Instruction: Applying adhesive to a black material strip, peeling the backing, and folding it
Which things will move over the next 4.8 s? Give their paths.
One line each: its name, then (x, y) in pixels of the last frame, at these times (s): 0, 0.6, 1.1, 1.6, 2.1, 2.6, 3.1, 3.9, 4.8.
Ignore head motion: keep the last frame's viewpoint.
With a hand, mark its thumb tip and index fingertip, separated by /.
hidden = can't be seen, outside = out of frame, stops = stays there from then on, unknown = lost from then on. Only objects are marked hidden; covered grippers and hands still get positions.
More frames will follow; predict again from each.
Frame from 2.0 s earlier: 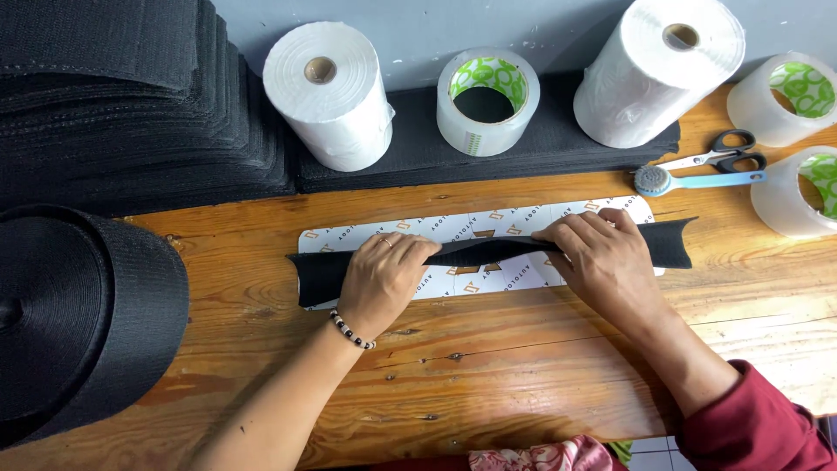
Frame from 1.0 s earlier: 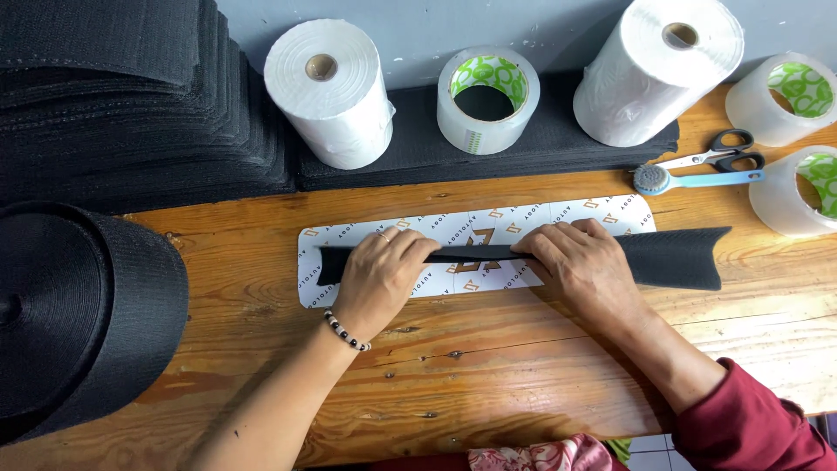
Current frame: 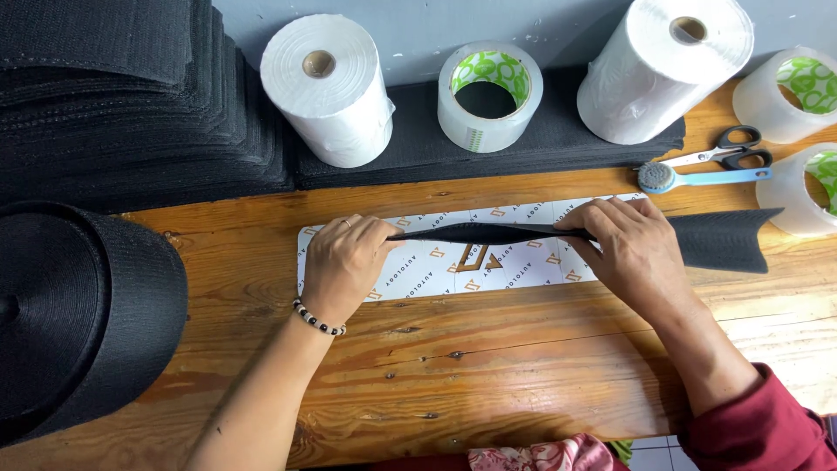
black fabric strip: (539, 232) (555, 223) (532, 250) (504, 262) (491, 259) (479, 258) (454, 255) (430, 254) (415, 245)
left hand: (401, 239)/(393, 233) (393, 239)/(383, 234) (403, 257)/(409, 227) (426, 272)/(436, 237) (421, 263)/(429, 244) (421, 265)/(432, 242) (409, 262)/(416, 238) (414, 262)/(420, 238) (398, 244)/(399, 238)
right hand: (566, 235)/(568, 227) (584, 224)/(586, 217) (541, 262)/(540, 236) (521, 274)/(511, 236) (518, 273)/(505, 236) (521, 261)/(513, 248) (535, 262)/(531, 235) (540, 254)/(536, 238) (567, 251)/(568, 218)

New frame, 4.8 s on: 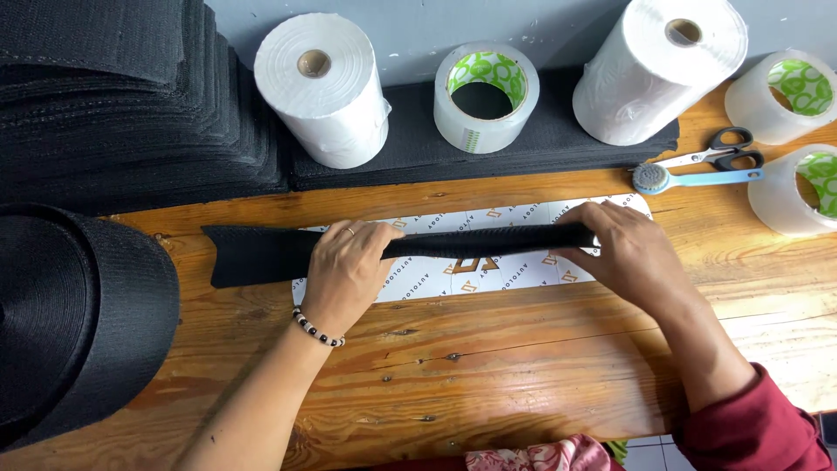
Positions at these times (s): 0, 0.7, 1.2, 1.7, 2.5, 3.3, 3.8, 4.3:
black fabric strip: (411, 246) (411, 238) (417, 248) (425, 256) (467, 278) (488, 252) (502, 230) (505, 222)
left hand: (394, 245)/(395, 239) (394, 248)/(401, 223) (393, 252)/(404, 237) (406, 254)/(419, 246) (454, 270)/(458, 270) (411, 259)/(422, 247) (385, 245)/(375, 238) (349, 230)/(330, 232)
right hand: (563, 252)/(564, 219) (582, 234)/(606, 231) (579, 240)/(590, 229) (554, 239)/(564, 239) (499, 294)/(489, 258) (534, 244)/(521, 248) (563, 229)/(554, 219) (577, 226)/(577, 216)

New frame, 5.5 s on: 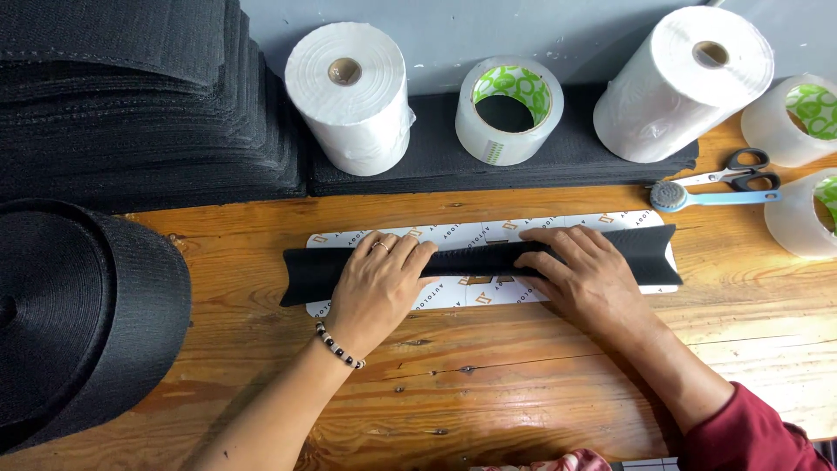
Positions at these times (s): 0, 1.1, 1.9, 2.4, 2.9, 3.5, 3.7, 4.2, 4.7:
black fabric strip: (480, 260) (455, 238) (493, 286) (486, 278) (461, 258) (477, 247) stops
left hand: (432, 277)/(433, 245) (399, 252)/(396, 238) (444, 287)/(454, 279) (429, 281)/(438, 274) (407, 262)/(406, 256) (408, 277)/(419, 221) (404, 308)/(416, 214) (362, 255)/(360, 210) (352, 207)/(344, 213)
right hand: (521, 271)/(517, 256) (625, 239)/(624, 202) (520, 301)/(513, 269) (547, 285)/(534, 265) (567, 266)/(568, 254) (643, 255)/(630, 224) (640, 261)/(625, 218) (632, 271)/(619, 216) (675, 184)/(727, 147)

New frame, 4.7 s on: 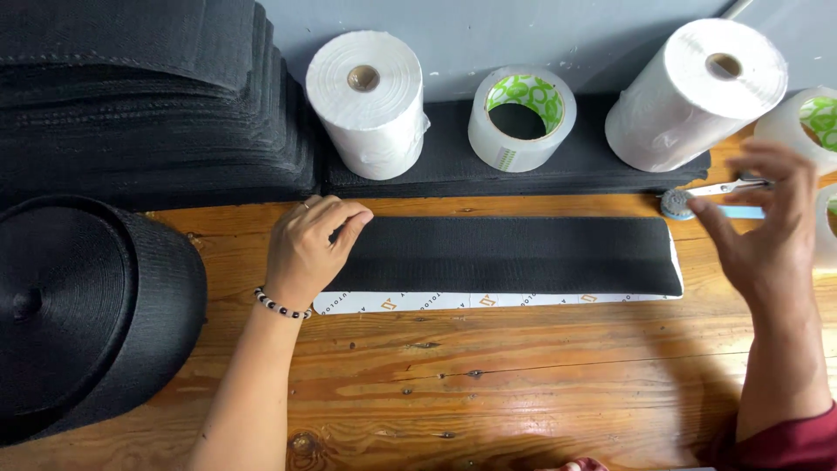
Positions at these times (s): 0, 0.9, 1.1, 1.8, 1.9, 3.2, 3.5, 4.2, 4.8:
large white plastic-wrapped roll: (696, 96) (708, 103) (726, 189) (660, 390) stops
smaller white roll: (368, 105) (368, 105) (368, 105) (368, 105) (368, 105) (368, 105) (368, 105) (363, 107) (327, 309)
clear tape roll with green core: (521, 118) (521, 118) (521, 118) (521, 118) (521, 118) (434, 398) stops
left hand: (368, 212)/(360, 218) (366, 220)/(357, 188) (364, 220)/(357, 191) (394, 237)/(392, 207) (423, 231)/(421, 202) (406, 438)/(413, 445) (414, 334)/(409, 280) (409, 124)/(339, 85) (363, 368)/(299, 313)
right hand: (688, 197)/(741, 162) (688, 144)/(742, 84) (748, 260)/(788, 166) (788, 429)/(715, 381) (743, 288)/(701, 265) (608, 252)/(596, 229) (608, 251)/(596, 228) (599, 248)/(595, 228) (601, 253)/(593, 227)

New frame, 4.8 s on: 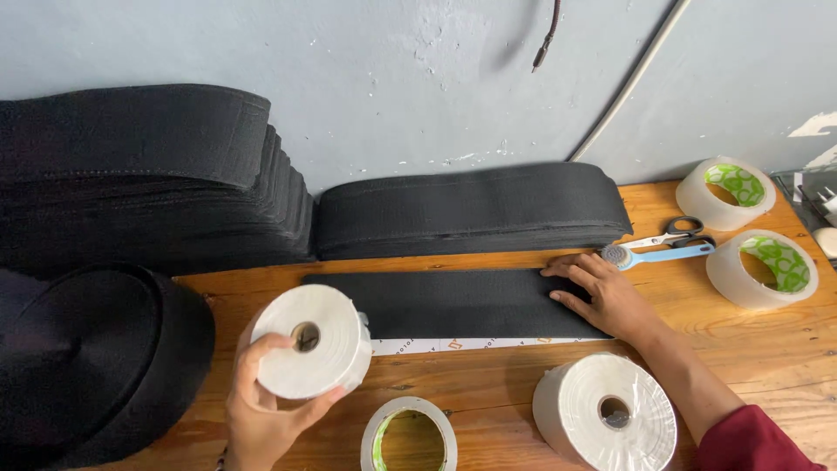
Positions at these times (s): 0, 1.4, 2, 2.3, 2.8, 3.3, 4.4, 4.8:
black fabric strip: (452, 304) (489, 242) (479, 196) (479, 201) (474, 202) stops
smaller white roll: (311, 340) (323, 372) stops
left hand: (340, 393)/(287, 341) (307, 241)/(324, 237) (353, 249)/(347, 215) (357, 252)/(349, 216) (357, 252)/(349, 217) (355, 245)/(345, 217) (353, 241)/(351, 225) (352, 241)/(348, 226)
right hand: (553, 295)/(544, 273) (648, 201)/(645, 201) (579, 222)/(576, 188) (570, 238)/(569, 195) (587, 232)/(583, 191) (583, 227)/(584, 189) (577, 227)/(579, 188) (585, 235)/(590, 185)

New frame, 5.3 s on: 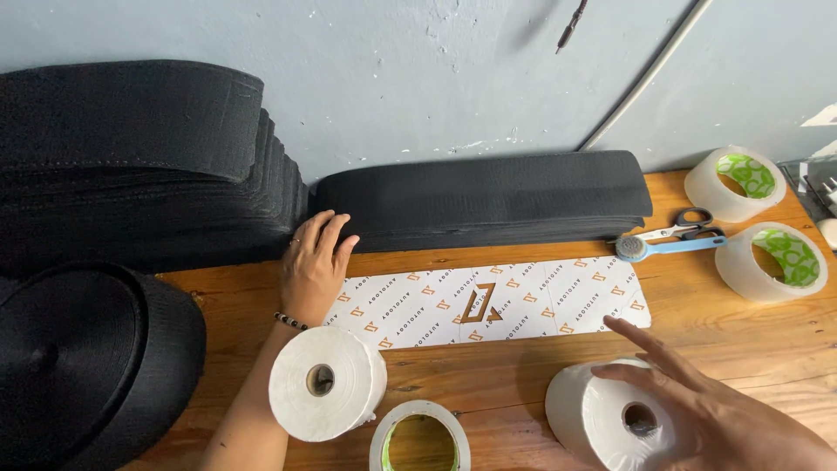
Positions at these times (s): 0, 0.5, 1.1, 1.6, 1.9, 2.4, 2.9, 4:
large white plastic-wrapped roll: (620, 416) (614, 382) (609, 149) (607, 160) stops
smaller white roll: (327, 383) (327, 383) (327, 383) (327, 383) (327, 383) (327, 381) (346, 260) (352, 174)
clear tape roll with green core: (420, 444) (420, 444) (420, 444) (420, 444) (420, 444) (447, 418) (449, 415) (479, 180)
left hand: (354, 238)/(347, 217) (355, 239)/(353, 219) (355, 240)/(353, 217) (347, 238)/(346, 218) (318, 259)/(325, 250) (340, 456)/(283, 343) (375, 321)/(303, 257) (384, 207)/(302, 159)
right hand: outside/(597, 373) (603, 430)/(596, 362) (590, 161)/(606, 113) (530, 270)/(532, 224) outside/(432, 443) (486, 455)/(470, 411) (488, 450)/(473, 410) (476, 273)/(473, 244)

